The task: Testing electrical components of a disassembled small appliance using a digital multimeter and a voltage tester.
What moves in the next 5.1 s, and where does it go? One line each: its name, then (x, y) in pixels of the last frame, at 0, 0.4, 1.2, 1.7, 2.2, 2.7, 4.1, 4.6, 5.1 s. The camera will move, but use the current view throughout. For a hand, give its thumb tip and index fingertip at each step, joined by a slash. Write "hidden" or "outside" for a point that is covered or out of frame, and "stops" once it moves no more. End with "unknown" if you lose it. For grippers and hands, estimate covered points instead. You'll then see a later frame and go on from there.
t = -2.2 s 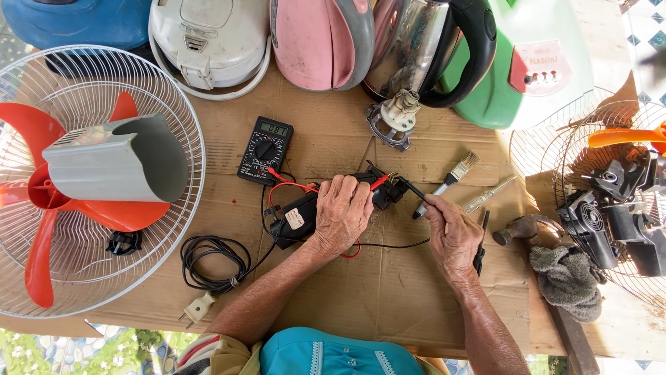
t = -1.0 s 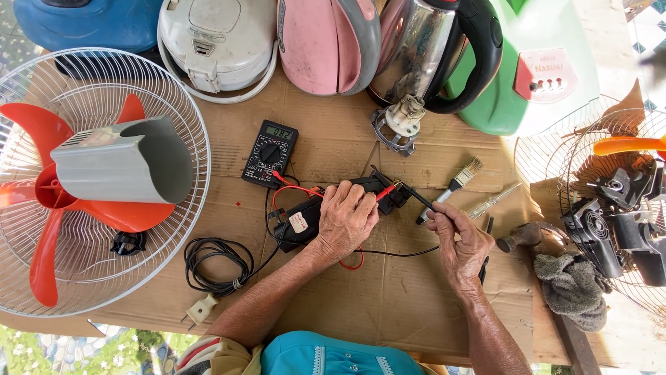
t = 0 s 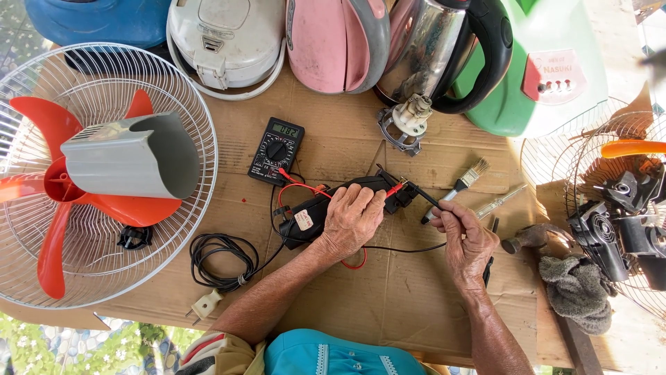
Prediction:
black multimeter probe: (429, 198) (433, 198) (424, 198) (426, 198) (428, 197) (425, 198) (423, 204) (422, 210) (424, 205)
right hand: (444, 211)/(441, 205) (449, 213)/(445, 207) (440, 212)/(436, 204) (444, 213)/(442, 206) (443, 210)/(440, 202) (443, 211)/(440, 204) (434, 214)/(433, 206) (420, 216)/(423, 206) (430, 211)/(423, 207)

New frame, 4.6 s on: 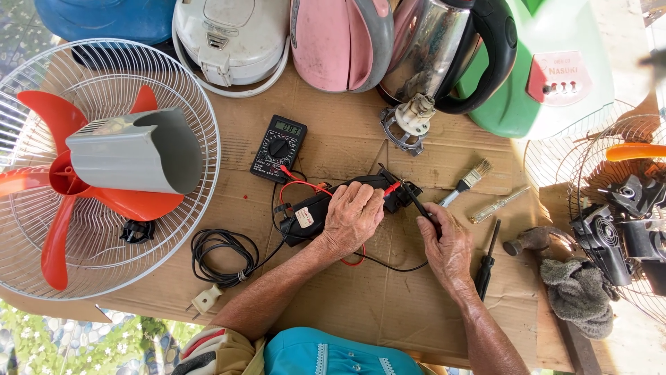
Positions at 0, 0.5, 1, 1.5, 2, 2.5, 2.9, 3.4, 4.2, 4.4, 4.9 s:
right hand: (421, 215)/(424, 205) (431, 211)/(423, 207) (433, 213)/(431, 202) (428, 215)/(425, 204) (424, 214)/(426, 202) (427, 212)/(421, 208) (428, 212)/(422, 208) (433, 213)/(428, 208) (433, 212)/(427, 207) (428, 214)/(424, 208) (433, 211)/(428, 206)

